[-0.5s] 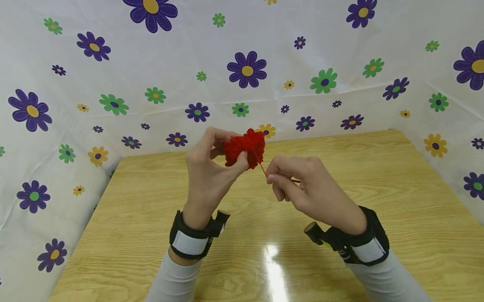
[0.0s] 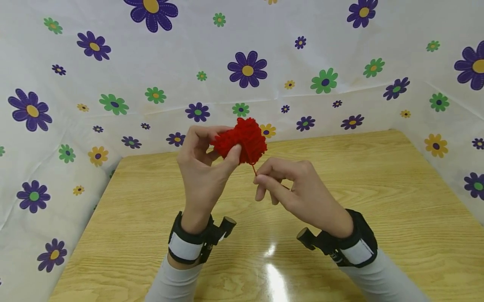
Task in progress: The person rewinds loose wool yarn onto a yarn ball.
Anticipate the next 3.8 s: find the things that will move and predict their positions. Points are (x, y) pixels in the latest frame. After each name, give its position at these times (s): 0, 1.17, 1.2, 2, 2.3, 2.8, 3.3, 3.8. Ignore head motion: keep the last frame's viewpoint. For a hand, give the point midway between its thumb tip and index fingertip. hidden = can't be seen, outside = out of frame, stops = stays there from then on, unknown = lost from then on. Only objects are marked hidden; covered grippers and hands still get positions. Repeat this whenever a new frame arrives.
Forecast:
red heart-shaped yarn pompom: (242, 142) (247, 156) (247, 157) (262, 186) (261, 190) (260, 188) (263, 186) (279, 225)
left hand: (222, 144) (224, 150) (225, 150) (243, 171) (244, 177) (246, 180) (247, 172) (235, 159)
right hand: (249, 181) (256, 171) (257, 171) (260, 177) (261, 177) (260, 174) (256, 182) (269, 216)

